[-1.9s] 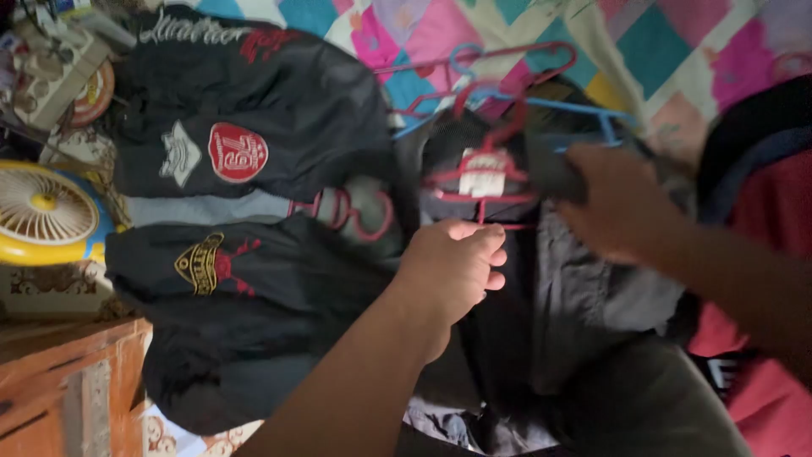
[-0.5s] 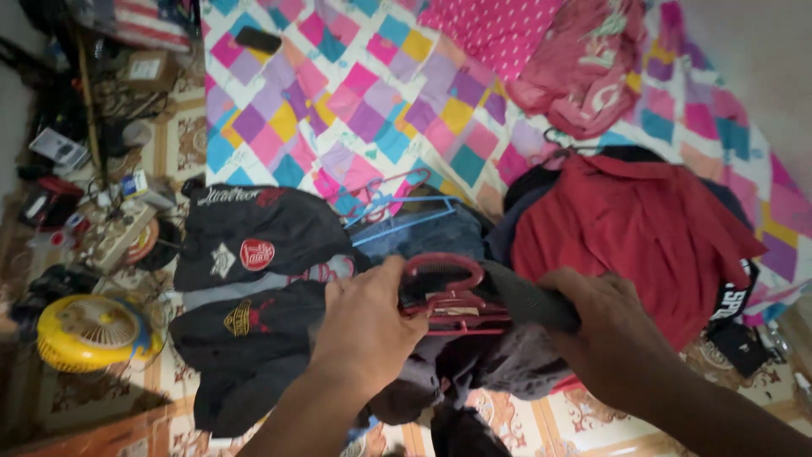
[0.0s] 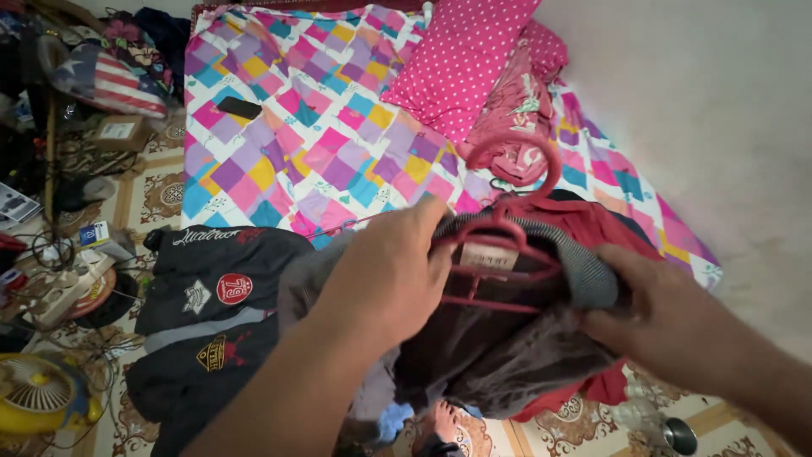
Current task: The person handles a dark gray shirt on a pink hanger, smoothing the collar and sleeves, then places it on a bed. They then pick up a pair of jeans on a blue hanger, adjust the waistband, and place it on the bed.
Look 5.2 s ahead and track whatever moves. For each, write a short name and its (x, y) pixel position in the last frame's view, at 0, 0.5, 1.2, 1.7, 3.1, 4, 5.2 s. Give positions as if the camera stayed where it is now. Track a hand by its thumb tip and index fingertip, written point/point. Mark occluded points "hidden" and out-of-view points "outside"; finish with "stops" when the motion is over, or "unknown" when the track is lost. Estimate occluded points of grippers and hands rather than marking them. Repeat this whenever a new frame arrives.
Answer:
dark gray striped shirt on a pink hanger: (488, 324) (563, 436) outside outside hidden hidden hidden
left hand: (449, 244)/(438, 222) (531, 307)/(505, 244) outside outside unknown
right hand: (576, 318)/(580, 285) (669, 358)/(694, 339) outside outside unknown

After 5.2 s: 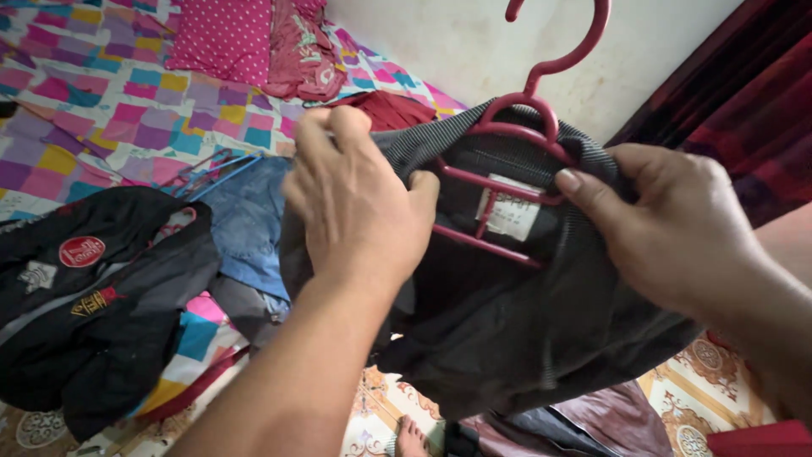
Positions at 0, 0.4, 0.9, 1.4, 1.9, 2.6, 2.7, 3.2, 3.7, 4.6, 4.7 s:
dark gray striped shirt on a pink hanger: (495, 286) (499, 305) (512, 329) (545, 330) (602, 364) (688, 435) (683, 428) (718, 396) outside outside outside
left hand: (417, 174)/(358, 123) (451, 201)/(425, 176) (479, 256)/(439, 227) (404, 223)/(395, 201) (519, 260)/(513, 221) outside/(787, 316) outside/(788, 309) (803, 266)/(768, 254) outside (658, 310)/(660, 292) (640, 305)/(639, 287)
right hand: (564, 183)/(576, 195) (591, 222)/(609, 251) (611, 262)/(619, 280) (657, 276)/(651, 287) (718, 318)/(691, 311) outside outside outside unknown

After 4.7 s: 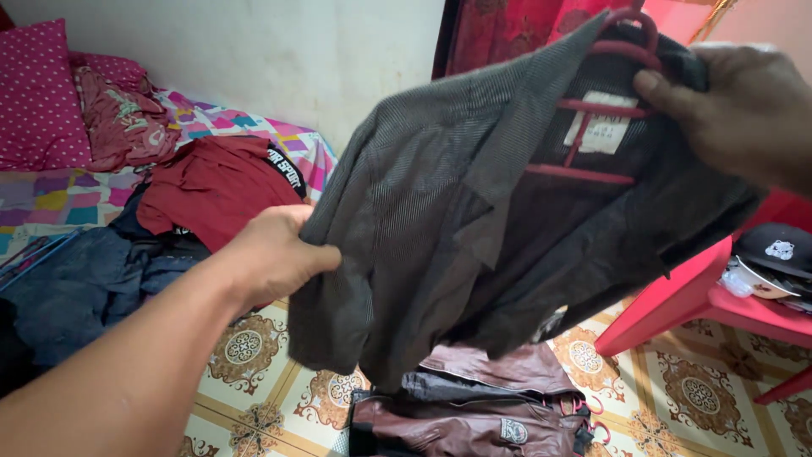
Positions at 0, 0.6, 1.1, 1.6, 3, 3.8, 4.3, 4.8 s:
dark gray striped shirt on a pink hanger: (520, 216) (543, 226) (557, 240) (565, 249) (482, 316) (457, 361) (453, 353) (426, 337)
left hand: (338, 257)/(346, 245) (207, 322)/(195, 318) (163, 426)/(139, 433) (133, 384)/(140, 389) (479, 221)/(461, 204) (461, 266)/(449, 256) (453, 242)/(439, 243) (391, 214)/(375, 216)
right hand: (637, 84)/(647, 92) (673, 79)/(686, 84) (680, 135)/(671, 149) (676, 136)/(676, 149) (515, 233)/(529, 236) (500, 286)/(504, 273) (534, 343)/(544, 319) (601, 377)/(599, 378)

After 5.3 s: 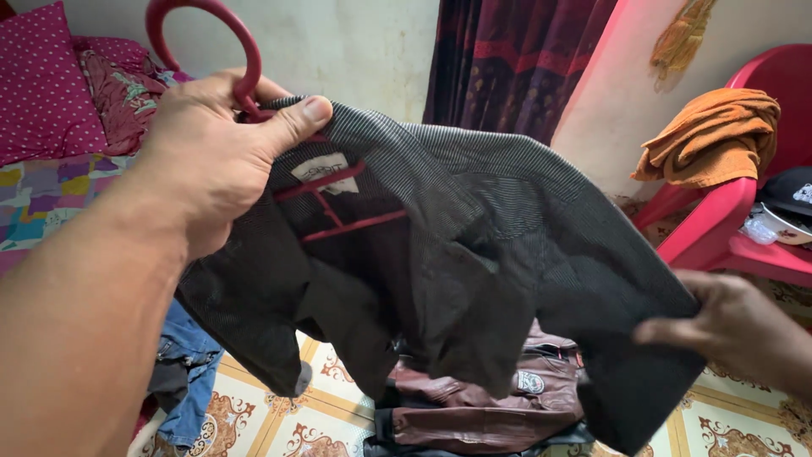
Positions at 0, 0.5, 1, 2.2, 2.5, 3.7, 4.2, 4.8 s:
dark gray striped shirt on a pink hanger: (419, 260) (456, 314) (473, 379) (487, 365) (515, 367) (497, 243) (499, 333) (438, 372)
left hand: (328, 112)/(313, 117) (452, 203)/(439, 204) (501, 253)/(483, 258) (478, 287)/(473, 281) (450, 332)/(428, 306) (558, 276)/(523, 259) (496, 298)/(483, 304) (483, 263)/(450, 257)
right hand: (653, 328)/(647, 300) (670, 317)/(672, 324) (494, 320)/(504, 306) (542, 333)/(538, 318) (578, 329)/(568, 312) (532, 216)/(522, 234) (501, 272)/(497, 271) (459, 349)/(461, 314)

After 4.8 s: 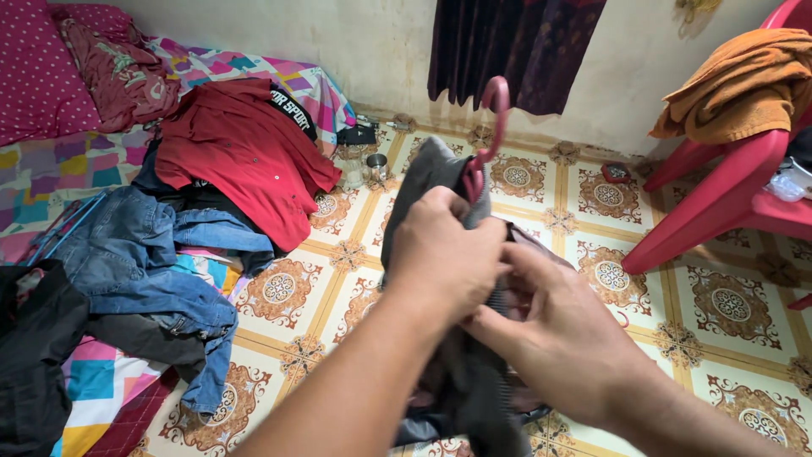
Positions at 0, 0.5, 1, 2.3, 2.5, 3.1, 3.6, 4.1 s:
dark gray striped shirt on a pink hanger: (457, 330) (453, 322) (560, 314) (549, 314) (544, 316) (556, 291) (516, 168) (494, 260)
left hand: (506, 219)/(467, 215) (514, 259)/(517, 247) (546, 211)/(505, 221) (397, 295)/(401, 278) (374, 296)/(375, 282) (470, 276)/(444, 261) (517, 218)/(496, 205) (461, 179)/(474, 170)
right hand: (478, 307)/(478, 273) (555, 244)/(550, 216) (571, 231)/(574, 236) (617, 240)/(610, 249) (616, 244)/(607, 253) (616, 198)/(585, 215) (577, 171)/(532, 167) (602, 183)/(596, 162)

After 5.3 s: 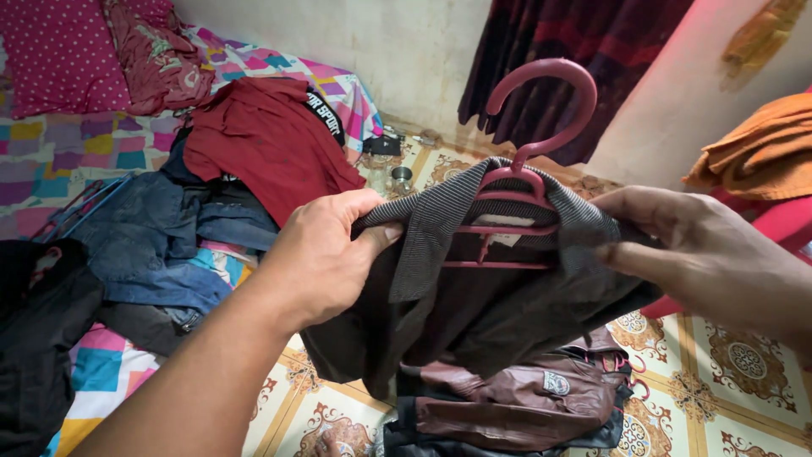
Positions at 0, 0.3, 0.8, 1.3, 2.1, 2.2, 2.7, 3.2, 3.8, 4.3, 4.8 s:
dark gray striped shirt on a pink hanger: (469, 292) (414, 282) (310, 244) (251, 230) (235, 225) (231, 228) (242, 219) (274, 170) (302, 122) (300, 127) (301, 136)
left hand: (397, 232)/(399, 225) (331, 216)/(333, 211) (204, 184)/(203, 185) (100, 187)/(113, 185) (57, 164)/(61, 163) (61, 171)/(63, 172) (97, 186)/(100, 186) (160, 163)/(162, 173) (199, 144)/(208, 152) (200, 142)/(212, 145) (207, 154)/(209, 163)
right hand: (590, 253)/(577, 232) (539, 236)/(543, 220) (434, 178)/(450, 174) (376, 142)/(391, 133) (379, 149)/(392, 149) (364, 157)/(377, 154) (357, 134)/(380, 119) (375, 99)/(388, 94) (382, 79)/(389, 74) (373, 75)/(384, 69) (368, 101)/(382, 99)

